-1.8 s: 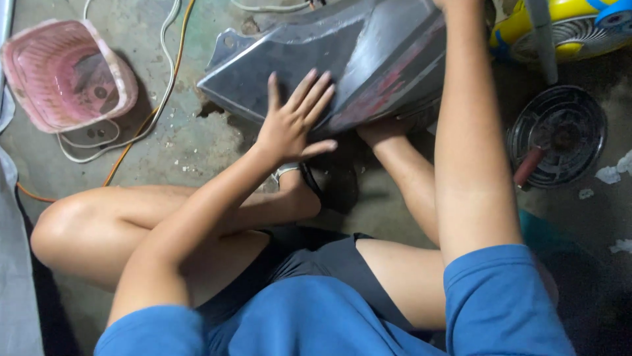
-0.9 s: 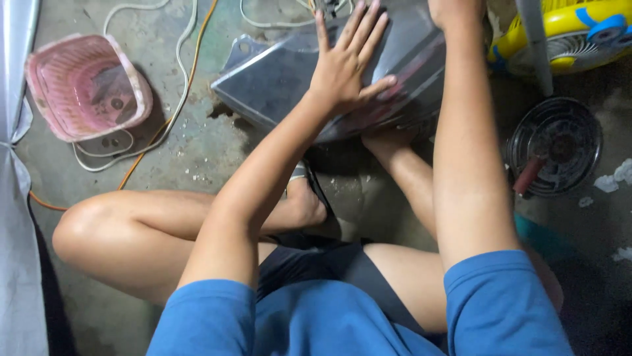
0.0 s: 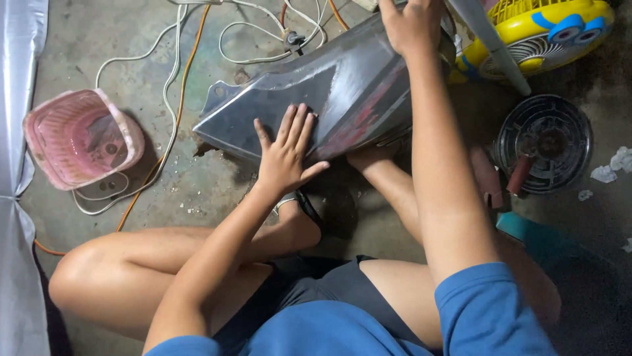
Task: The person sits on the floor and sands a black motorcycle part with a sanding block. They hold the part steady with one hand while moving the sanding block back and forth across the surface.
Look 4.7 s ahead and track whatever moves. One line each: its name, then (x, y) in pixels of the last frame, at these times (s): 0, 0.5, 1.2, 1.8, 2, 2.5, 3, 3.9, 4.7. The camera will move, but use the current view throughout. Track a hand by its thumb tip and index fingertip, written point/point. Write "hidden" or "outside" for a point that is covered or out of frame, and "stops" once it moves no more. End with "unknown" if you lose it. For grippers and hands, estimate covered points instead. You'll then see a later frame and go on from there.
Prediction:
small dark sanding block: (302, 122) (308, 99) hidden hidden hidden (311, 103) (313, 96) (318, 82) (312, 96)
left hand: (331, 163)/(309, 113) (342, 143)/(316, 91) (337, 158)/(315, 110) (331, 166)/(311, 117) (360, 114)/(335, 59) (342, 143)/(318, 91) (330, 166)/(312, 119) (346, 128)/(328, 74) (367, 92)/(344, 38)

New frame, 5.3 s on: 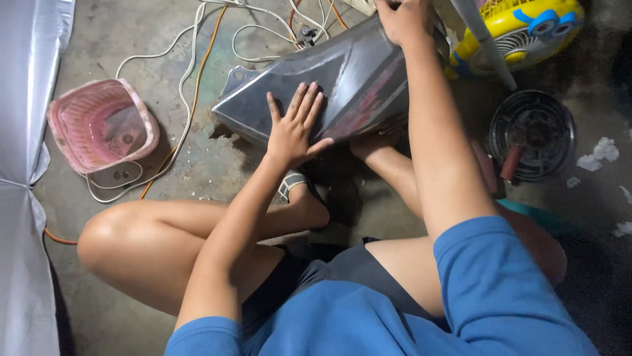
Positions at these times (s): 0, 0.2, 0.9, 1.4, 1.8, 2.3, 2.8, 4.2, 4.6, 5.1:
dark motorcycle fuel tank: (341, 85) (342, 85) (334, 104) (335, 99) (334, 99) (332, 104) (328, 105) (326, 98) (323, 78) (346, 117)
small dark sanding block: (312, 102) (312, 103) (311, 104) (311, 94) (309, 92) (312, 71) (298, 75) (299, 93) (302, 64) (297, 73)
left hand: (334, 141)/(320, 94) (333, 142)/(320, 94) (337, 137)/(319, 90) (336, 130)/(317, 82) (337, 126)/(312, 80) (342, 105)/(316, 59) (335, 102)/(299, 61) (343, 123)/(300, 81) (350, 86)/(302, 50) (329, 116)/(295, 62)
right hand: outside/(392, 5) (375, 1)/(392, 12) (383, 26)/(398, 41) (382, 17)/(395, 32) (379, 14)/(394, 30) (371, 27)/(392, 41) (371, 25)/(392, 41) (379, 20)/(398, 42) (376, 53)/(388, 31) (358, 112)/(359, 79)

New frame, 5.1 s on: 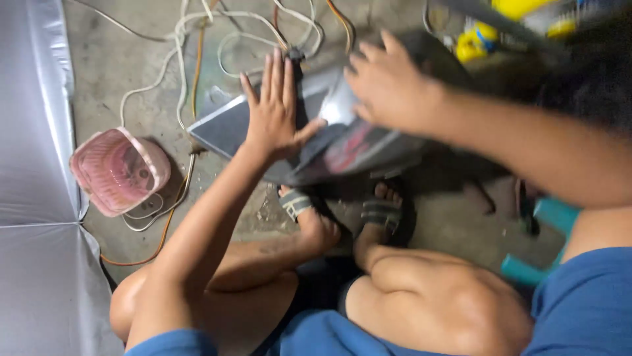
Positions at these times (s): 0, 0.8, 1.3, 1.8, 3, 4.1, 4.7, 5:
dark motorcycle fuel tank: (341, 114) (329, 94) (325, 95) (325, 97) (322, 98) (322, 102) (322, 94) (326, 97)
small dark sanding block: (286, 71) (291, 44) (286, 46) (290, 51) (292, 103) (290, 107) hidden hidden
left hand: (323, 114)/(284, 60) (323, 69)/(292, 31) (321, 68)/(287, 31) (322, 70)/(289, 32) (333, 124)/(287, 88) (328, 133)/(287, 92) (263, 103)/(214, 81) (290, 120)/(248, 86)
right hand: (353, 108)/(352, 72) (327, 91)/(337, 46) (328, 89)/(337, 45) (321, 38)/(332, 24) (306, 41)/(338, 35) (309, 34)/(340, 19) (311, 31)/(343, 19) (313, 30)/(343, 20)

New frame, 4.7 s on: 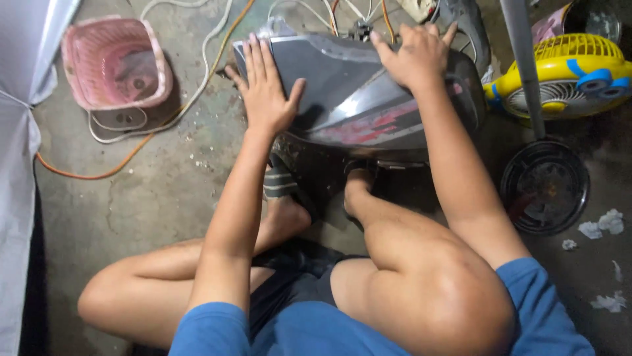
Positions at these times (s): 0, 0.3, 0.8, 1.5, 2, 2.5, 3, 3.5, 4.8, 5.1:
left hand: (308, 85)/(271, 48) (328, 109)/(300, 64) (309, 87)/(275, 49) (327, 115)/(304, 73) (311, 82)/(267, 51) (313, 67)/(268, 37) (318, 65)/(272, 32) (311, 52)/(263, 25) (348, 133)/(313, 94) (304, 59)/(261, 29)

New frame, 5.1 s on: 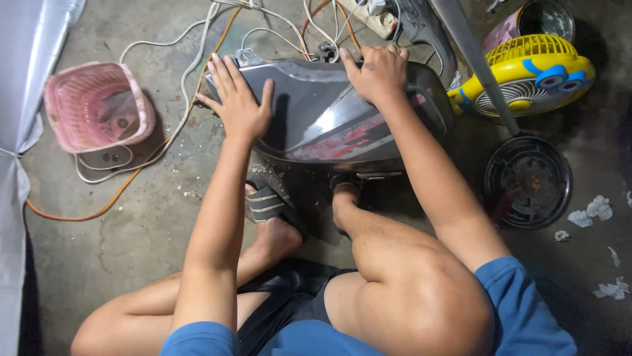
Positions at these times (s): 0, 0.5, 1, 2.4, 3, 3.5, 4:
small dark sanding block: hidden hidden hidden hidden (289, 114) (309, 123) hidden
left hand: (272, 85)/(226, 61) (278, 87)/(233, 60) (295, 105)/(254, 73) (314, 125)/(267, 91) (325, 139)/(284, 98) (339, 151)/(307, 106) (339, 154)/(313, 104)

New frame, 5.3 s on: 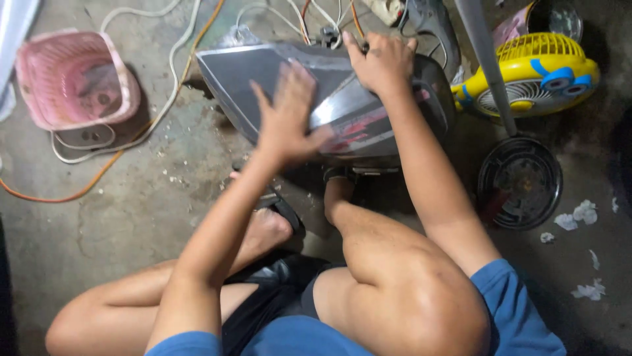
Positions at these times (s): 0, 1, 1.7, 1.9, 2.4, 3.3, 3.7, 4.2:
dark motorcycle fuel tank: (328, 104) (330, 106) (338, 106) (339, 103) (341, 104) (336, 102) stops
left hand: (328, 125)/(303, 70) (332, 106)/(298, 51) (342, 96)/(310, 49) (351, 132)/(317, 79) (362, 138)/(324, 85) (364, 127)/(316, 82) (348, 112)/(298, 71) (339, 112)/(304, 77)

